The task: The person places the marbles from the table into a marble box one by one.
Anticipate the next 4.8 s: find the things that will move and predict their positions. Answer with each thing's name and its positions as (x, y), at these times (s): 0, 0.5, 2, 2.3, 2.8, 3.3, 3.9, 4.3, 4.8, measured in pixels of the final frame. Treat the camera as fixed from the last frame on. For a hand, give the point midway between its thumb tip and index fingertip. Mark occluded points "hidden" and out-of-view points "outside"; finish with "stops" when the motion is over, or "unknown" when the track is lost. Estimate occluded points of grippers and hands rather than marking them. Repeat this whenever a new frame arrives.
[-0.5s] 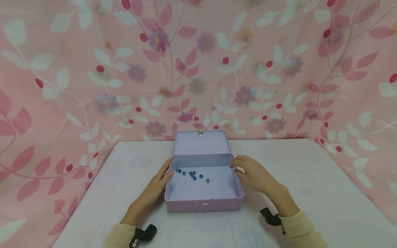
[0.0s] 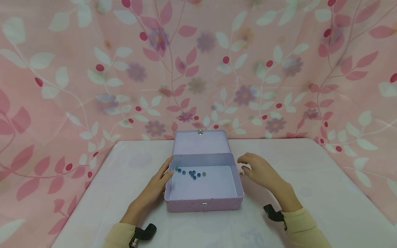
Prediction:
reddish-brown glass marble: hidden hidden (248, 170) (245, 169) (237, 169) (224, 179) (222, 184) (181, 175) (181, 175)
right hand: (240, 166) (246, 170) (246, 172) (243, 170) (234, 171) (222, 182) (221, 188) (221, 188) (225, 178)

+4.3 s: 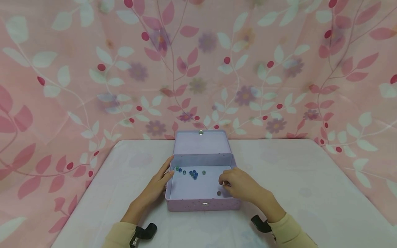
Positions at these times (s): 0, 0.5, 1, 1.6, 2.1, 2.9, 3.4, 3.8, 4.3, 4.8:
dark amber glass marble: hidden hidden hidden hidden (242, 173) (242, 175) (243, 170) (241, 167) (231, 171) (223, 179)
right hand: (222, 188) (226, 178) (235, 169) (241, 171) (241, 176) (242, 179) (242, 174) (238, 170) (228, 175) (221, 183)

